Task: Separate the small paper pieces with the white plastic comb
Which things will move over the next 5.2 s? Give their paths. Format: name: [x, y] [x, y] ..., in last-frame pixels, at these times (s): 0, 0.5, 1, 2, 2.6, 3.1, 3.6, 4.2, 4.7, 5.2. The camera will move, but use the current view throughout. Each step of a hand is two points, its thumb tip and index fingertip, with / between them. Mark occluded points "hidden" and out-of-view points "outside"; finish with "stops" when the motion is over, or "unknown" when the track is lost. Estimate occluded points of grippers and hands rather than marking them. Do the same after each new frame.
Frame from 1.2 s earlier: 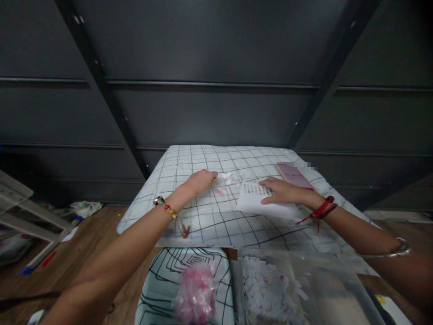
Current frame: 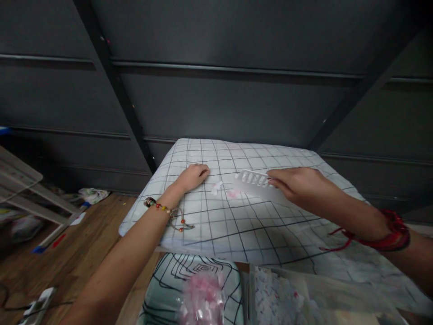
white plastic comb: [260, 187] [252, 205] [246, 225] [224, 267] [243, 178] [253, 187] [271, 193] [286, 179] [288, 182] [282, 194]
pink paper piece: [233, 194] [230, 214] [222, 227] hidden hidden hidden hidden hidden hidden hidden
left hand: [209, 172]/[209, 178] [207, 174]/[210, 178] [204, 175]/[207, 178] [182, 225]/[192, 208] [201, 191]/[206, 181] [201, 191]/[207, 183] [201, 192]/[207, 183] [201, 192]/[207, 183] [201, 193]/[209, 184] [202, 194]/[210, 186]
right hand: [270, 181]/[270, 187] [267, 200]/[264, 208] [268, 231]/[259, 233] [287, 276]/[254, 273] [255, 173]/[251, 177] [265, 179]/[262, 182] [281, 184]/[279, 188] [299, 170]/[299, 174] [302, 176]/[300, 180] [297, 187]/[294, 191]

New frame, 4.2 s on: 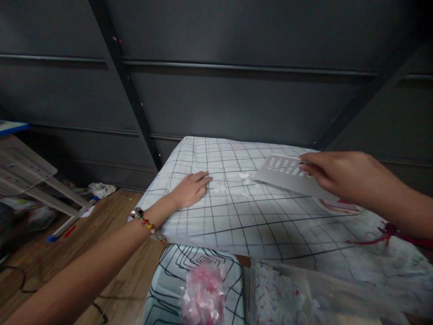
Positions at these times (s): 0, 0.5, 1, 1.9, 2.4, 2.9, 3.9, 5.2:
white plastic comb: [291, 176] [293, 180] [287, 191] [292, 193] [298, 214] [257, 248] hidden [273, 216]
small white paper piece: [246, 195] [246, 195] [246, 195] [257, 198] [236, 224] stops
left hand: [205, 187]/[212, 179] [205, 189]/[214, 180] [207, 189]/[215, 182] [206, 189]/[214, 182] [198, 197]/[207, 183] [193, 200]/[201, 187] [216, 275]/[219, 275] [226, 214]/[229, 211]
right hand: [304, 167]/[304, 172] [307, 174]/[305, 177] [301, 184]/[298, 188] [311, 186]/[307, 189] [331, 212]/[323, 225] [316, 258]/[280, 253] unknown

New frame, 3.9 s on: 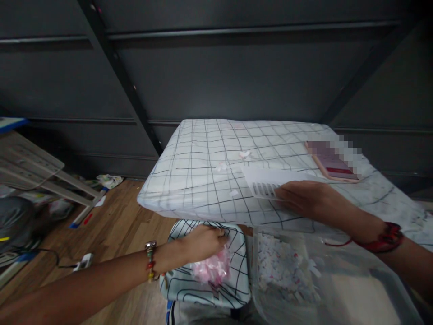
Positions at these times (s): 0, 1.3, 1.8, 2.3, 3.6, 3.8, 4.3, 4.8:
white plastic comb: hidden [272, 188] hidden hidden [285, 184] [283, 184] [292, 177] [260, 161]
left hand: [220, 242]/[223, 243] [227, 189]/[229, 186] [242, 197]/[242, 188] [260, 203]/[256, 206] [268, 188]/[277, 190] [259, 199]/[266, 199] [279, 182]/[279, 183] [209, 158]/[212, 149]

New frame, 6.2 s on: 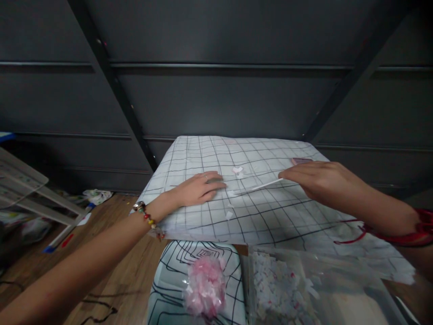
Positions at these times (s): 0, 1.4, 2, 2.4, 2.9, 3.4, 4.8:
white plastic comb: [262, 186] [242, 174] [244, 175] [246, 174] [244, 174] [245, 179] [237, 191]
white paper scraps: [230, 192] [213, 187] [217, 184] [218, 182] [218, 184] [217, 187] [217, 207]
left hand: [216, 192]/[226, 189] [200, 198]/[206, 184] [201, 197]/[209, 187] [212, 191]/[219, 185] [209, 194]/[218, 187] [202, 194]/[208, 183] [203, 210]/[206, 184]
right hand: [302, 176]/[281, 182] [259, 171]/[249, 173] [268, 171]/[257, 173] [271, 171]/[258, 172] [271, 170]/[258, 171] [276, 176]/[261, 178] [268, 177]/[249, 182]

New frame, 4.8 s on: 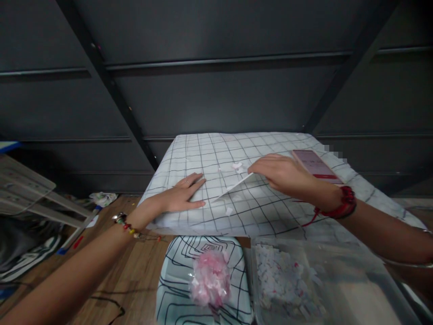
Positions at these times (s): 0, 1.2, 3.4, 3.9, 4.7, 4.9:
white plastic comb: [235, 185] [272, 184] [296, 174] [270, 159] [255, 164] [251, 176]
white paper scraps: [218, 202] [238, 197] hidden hidden hidden hidden
left hand: [204, 206]/[206, 180] [207, 210]/[214, 182] [226, 188]/[223, 165] [217, 185]/[211, 168] [214, 191]/[209, 169] [206, 193]/[201, 171]
right hand: [265, 170]/[248, 175] [306, 183]/[287, 187] [336, 167]/[316, 166] [294, 154]/[279, 152] [278, 161]/[265, 160] [277, 175]/[267, 179]

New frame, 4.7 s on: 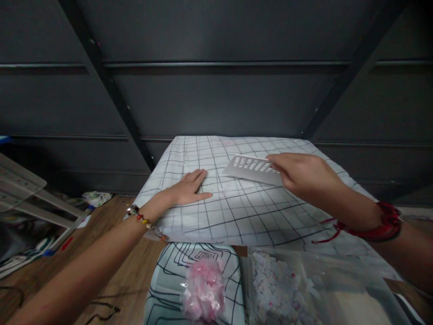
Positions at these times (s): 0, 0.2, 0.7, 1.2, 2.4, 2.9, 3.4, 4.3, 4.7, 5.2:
white plastic comb: [254, 170] [250, 182] [246, 193] [243, 201] hidden [269, 170] [271, 169] [277, 162] [287, 167] [269, 167]
left hand: [211, 196]/[206, 173] [203, 197]/[199, 174] [194, 204]/[193, 181] [190, 209]/[191, 187] [187, 213]/[189, 191] [218, 186]/[216, 170] [222, 181]/[222, 169] stops
right hand: [279, 167]/[265, 166] [277, 182]/[266, 186] [277, 198]/[263, 201] [272, 206]/[258, 206] unknown

